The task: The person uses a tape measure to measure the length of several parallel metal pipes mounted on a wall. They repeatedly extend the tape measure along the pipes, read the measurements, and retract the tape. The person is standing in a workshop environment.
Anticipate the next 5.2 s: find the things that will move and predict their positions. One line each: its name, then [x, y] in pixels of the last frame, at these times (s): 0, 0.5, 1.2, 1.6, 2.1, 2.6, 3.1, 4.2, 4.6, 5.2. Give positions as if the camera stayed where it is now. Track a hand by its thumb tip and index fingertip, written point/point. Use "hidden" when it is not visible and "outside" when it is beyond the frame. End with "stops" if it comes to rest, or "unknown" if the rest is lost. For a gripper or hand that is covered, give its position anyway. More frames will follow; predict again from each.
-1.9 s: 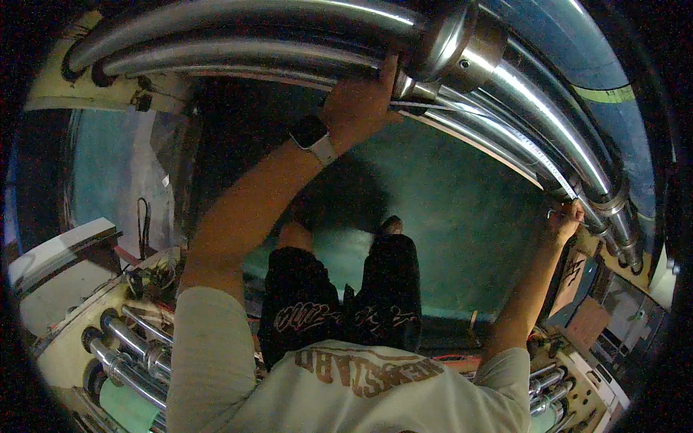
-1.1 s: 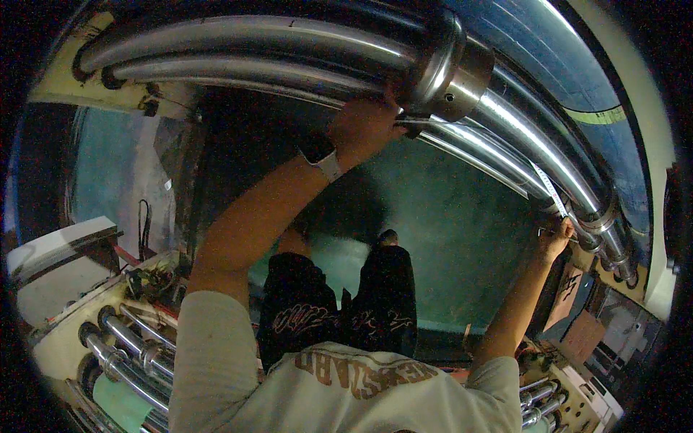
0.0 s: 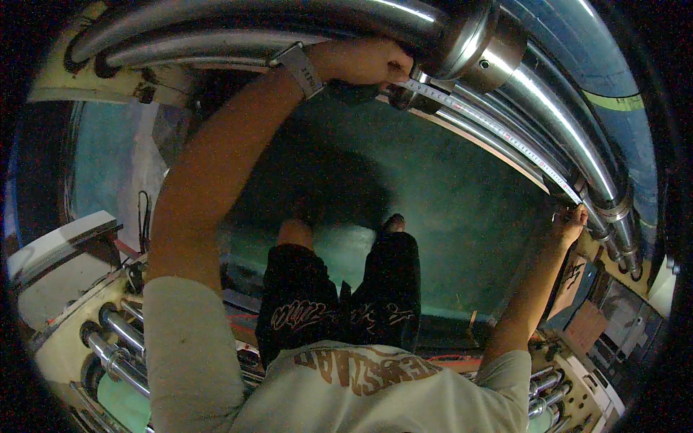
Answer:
tape measure with dark case and white blade: [353, 90] [356, 88] [375, 89] [391, 94] [390, 91] [399, 88] [352, 92] [353, 86] stops
left hand: [407, 81]/[397, 82] [408, 83]/[401, 80] [412, 94]/[403, 64] [422, 101]/[407, 57] [421, 103]/[402, 71] [422, 100]/[407, 70] [405, 87]/[394, 83] [404, 82]/[391, 78] [407, 82]/[393, 81] [412, 81]/[407, 87]

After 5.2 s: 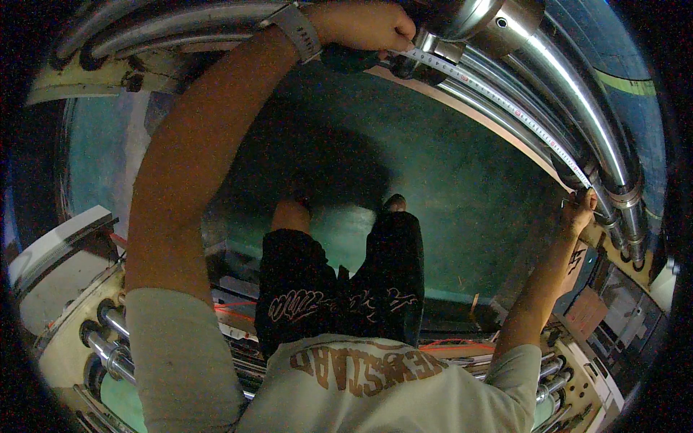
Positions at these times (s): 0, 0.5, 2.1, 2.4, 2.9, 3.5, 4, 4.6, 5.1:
tape measure with dark case and white blade: [351, 58] [370, 98] [231, 275] [226, 279] [227, 278] [223, 255] [218, 257] [232, 233] [242, 229]
L-shaped metal hex key: [567, 202] [549, 245] [435, 121] [429, 116] [440, 101] [405, 101] [444, 71] [437, 105] [460, 104]
left hand: [413, 49]/[408, 56] [399, 104]/[394, 99] [244, 273]/[233, 267] [239, 279]/[229, 273] [235, 273]/[224, 267] [227, 253]/[223, 249] [211, 258]/[215, 254] [235, 239]/[234, 232] [248, 237]/[246, 233]
right hand: [577, 190]/[585, 186] [554, 220]/[556, 222] [437, 153]/[433, 143] [442, 138]/[442, 128] [459, 114]/[461, 109] [396, 103]/[385, 106] [438, 59]/[424, 48] [449, 123]/[453, 128] [473, 113]/[480, 114]

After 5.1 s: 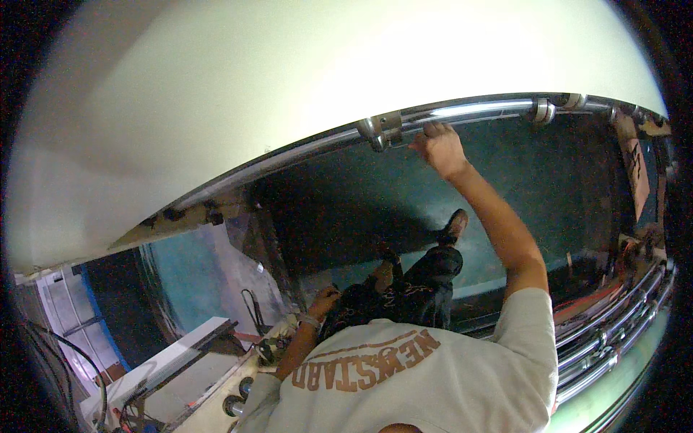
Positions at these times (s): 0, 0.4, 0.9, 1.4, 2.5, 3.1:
tape measure with dark case and white blade: [332, 291] [329, 299] [325, 296] [320, 268] [333, 253] [341, 262]
L-shaped metal hex key: [402, 145] [388, 150] [386, 147] [379, 156] [382, 153] [393, 150]
left hand: [338, 295]/[337, 293] [336, 296]/[336, 294] [330, 295]/[329, 290] [326, 266]/[317, 254] [345, 258]/[326, 245] [351, 267]/[338, 254]
right hand: [413, 144]/[420, 140] [398, 159]/[399, 160] [378, 153]/[376, 156] [374, 154]/[370, 161] [388, 171]/[387, 172] [405, 153]/[412, 151]

